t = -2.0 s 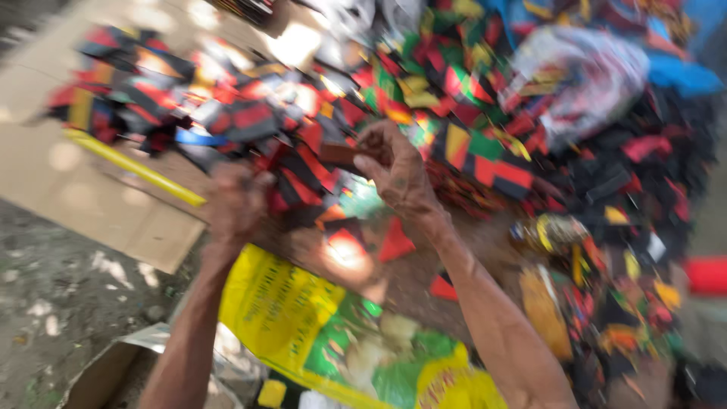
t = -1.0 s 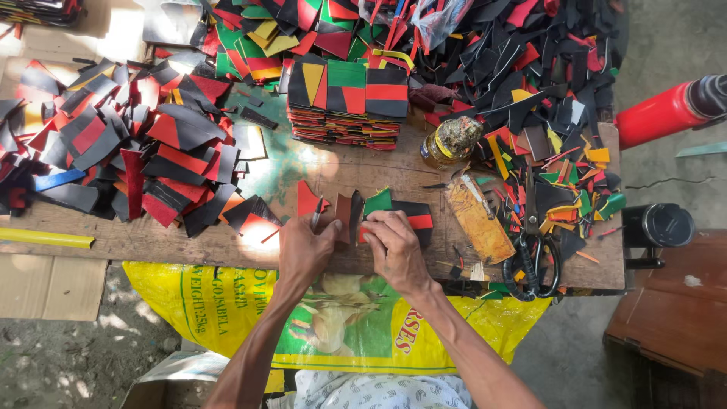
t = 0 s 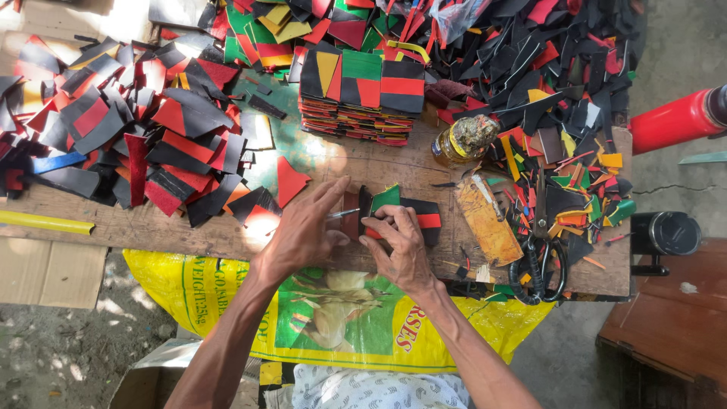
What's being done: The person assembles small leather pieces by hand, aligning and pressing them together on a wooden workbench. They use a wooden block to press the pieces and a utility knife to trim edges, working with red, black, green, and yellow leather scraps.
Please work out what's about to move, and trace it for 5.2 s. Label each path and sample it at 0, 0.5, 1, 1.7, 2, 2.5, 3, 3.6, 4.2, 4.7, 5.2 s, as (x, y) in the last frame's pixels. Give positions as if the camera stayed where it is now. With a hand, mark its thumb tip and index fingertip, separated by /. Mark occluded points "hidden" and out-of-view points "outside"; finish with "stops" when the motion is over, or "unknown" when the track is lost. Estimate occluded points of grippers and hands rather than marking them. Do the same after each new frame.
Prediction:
white pen: (344, 212) (344, 213) (327, 199) (256, 197) stops
left hand: (343, 240)/(346, 176) (340, 242)/(345, 176) (333, 233)/(332, 175) (342, 251)/(338, 190) (342, 246)/(349, 185) (353, 247)/(357, 206) (350, 240)/(354, 204) (319, 195)/(314, 170) (336, 151)/(334, 150) (340, 155)/(338, 152) (317, 185)/(329, 188)
right hand: (363, 240)/(366, 219) (379, 227)/(378, 212) (366, 236)/(372, 214) (365, 237)/(371, 213) (371, 234)/(377, 208) (373, 233)/(376, 212) (530, 281)/(547, 260) (604, 311)/(610, 309) (467, 78)/(498, 83) outside (479, 54)/(474, 45)

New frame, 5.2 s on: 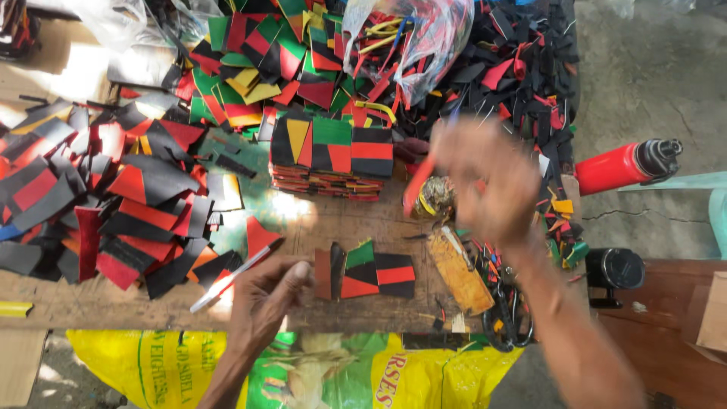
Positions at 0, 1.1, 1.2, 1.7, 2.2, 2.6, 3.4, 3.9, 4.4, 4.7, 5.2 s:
brown leather piece: (323, 274) (323, 274) (323, 274) (323, 274) (323, 274) (323, 274) (328, 287) (333, 297) (341, 310) (348, 322) (348, 322)
thin red and blue leather strip: (423, 176) (341, 266) (339, 270) (348, 277) (345, 281) (344, 274) (352, 262) stops
flat yellow-brown rectangular block: (459, 270) (459, 270) (459, 270) (459, 270) (459, 270) (459, 270) (459, 270) (459, 270) (459, 270) (459, 270) (507, 281)
left hand: (304, 267)/(315, 266) (324, 282)/(326, 272) (329, 293)/(328, 278) (329, 296)/(328, 289) (340, 260)/(342, 256) (353, 236)/(344, 238) (337, 287)/(333, 261) (327, 268)/(335, 252) (335, 274)/(340, 252) (285, 292)/(279, 271) (290, 296)/(287, 283)
right hand: (451, 159)/(445, 154) (365, 294)/(362, 283) (364, 295)/(360, 282) (363, 296)/(361, 284) (364, 297)/(363, 285) (362, 295)/(362, 281) (352, 295)/(353, 281) (350, 298)/(350, 277) (353, 296)/(351, 264) (466, 302)/(487, 277) (531, 323)/(536, 310)

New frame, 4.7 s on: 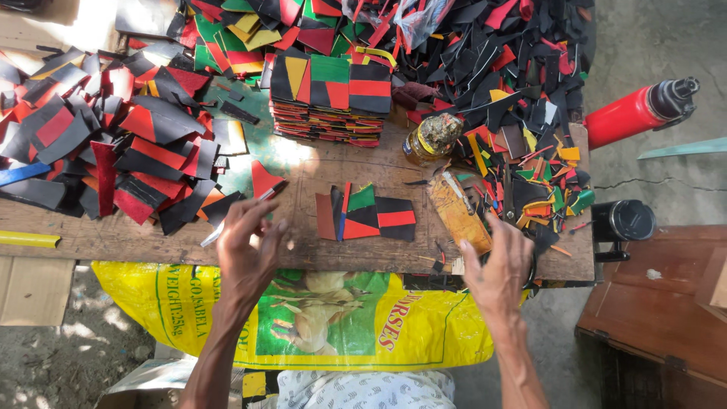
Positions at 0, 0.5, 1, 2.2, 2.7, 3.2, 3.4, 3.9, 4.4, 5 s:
flat yellow-brown rectangular block: (458, 212) (510, 220) (373, 212) (372, 224) stops
left hand: (283, 224)/(277, 203) (288, 228)/(285, 217) (326, 203)/(325, 188) (335, 214)/(330, 198) (298, 207)/(296, 191) (324, 230)/(327, 202) (322, 232)/(328, 204) (322, 231)/(327, 203) (324, 231)/(326, 210) (323, 231)/(329, 214)
right hand: (464, 242)/(486, 214) (529, 259)/(535, 247) (422, 211)/(420, 197) (418, 235)/(414, 217) (420, 238)/(406, 224) (418, 238)/(406, 224) (423, 231)/(406, 222) (421, 231)/(406, 223) (405, 239)/(405, 223) (424, 229)/(404, 220)

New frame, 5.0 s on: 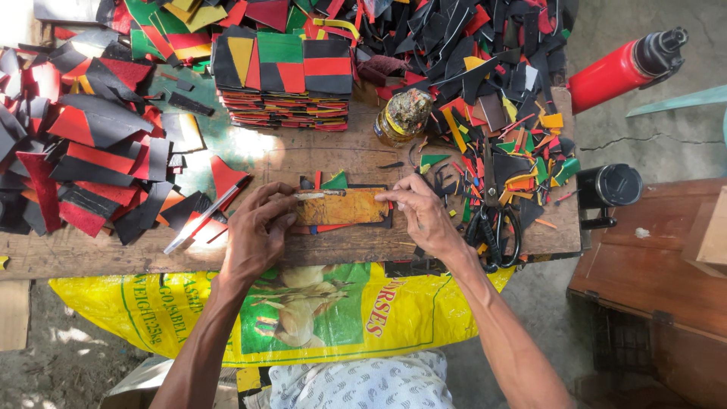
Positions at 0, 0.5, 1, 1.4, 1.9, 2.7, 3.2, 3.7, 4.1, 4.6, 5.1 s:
flat yellow-brown rectangular block: (340, 207) (344, 208) (345, 207) (347, 206) (350, 207) (325, 211) (321, 211) (328, 210) stops
left hand: (291, 219)/(295, 200) (328, 223)/(338, 208) (330, 221)/(340, 208) (337, 226)/(341, 208) (321, 226)/(341, 205) (282, 243)/(263, 194) (283, 236)/(275, 190) (271, 214)/(271, 185) (302, 249)/(291, 233) (293, 231)/(293, 221) (293, 232)/(290, 222)
right hand: (402, 204)/(379, 197) (377, 234)/(377, 202) (400, 207)/(393, 194) (391, 209)/(390, 198) (389, 220)/(367, 203) (341, 221)/(320, 201) (344, 225)/(316, 203) stops

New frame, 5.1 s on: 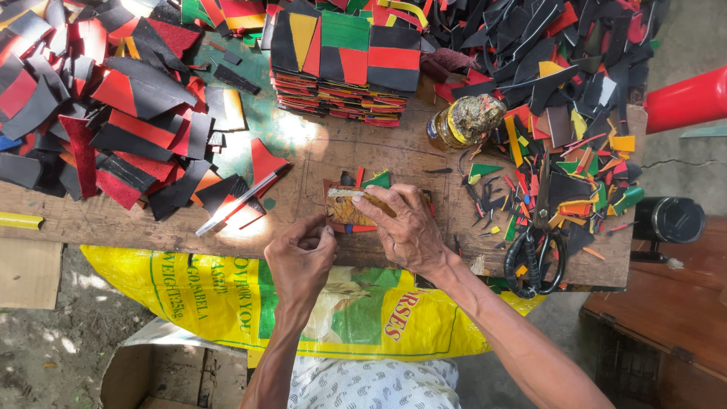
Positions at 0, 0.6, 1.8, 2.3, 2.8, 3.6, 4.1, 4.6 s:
left hand: (328, 227)/(326, 215) (331, 226)/(331, 215) (333, 227)/(325, 184) (331, 238)/(333, 174) (328, 228)/(335, 171) (321, 231)/(319, 177) stops
right hand: (378, 224)/(355, 202) (374, 227)/(356, 202) (374, 228)/(356, 201) (367, 232)/(354, 203) stops

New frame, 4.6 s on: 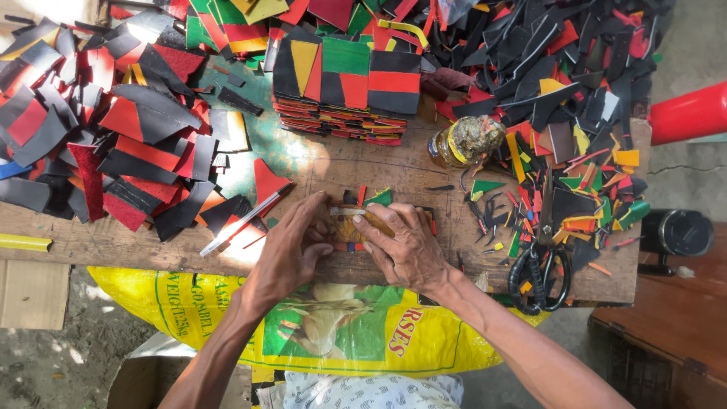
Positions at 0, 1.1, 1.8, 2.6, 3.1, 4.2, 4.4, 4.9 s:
flat yellow-brown rectangular block: (373, 225) (375, 225) (376, 225) (388, 230) (389, 226) stops
left hand: (326, 249)/(325, 193) (326, 245)/(324, 198) (325, 245)/(339, 233) (341, 246)/(391, 223) (341, 238)/(390, 225) stops
right hand: (368, 249)/(356, 221) (370, 247)/(359, 221) (368, 249)/(358, 222) (435, 248)/(444, 212) (432, 258)/(447, 214) (414, 254)/(427, 206) (414, 252)/(429, 204) (417, 253)/(438, 200)

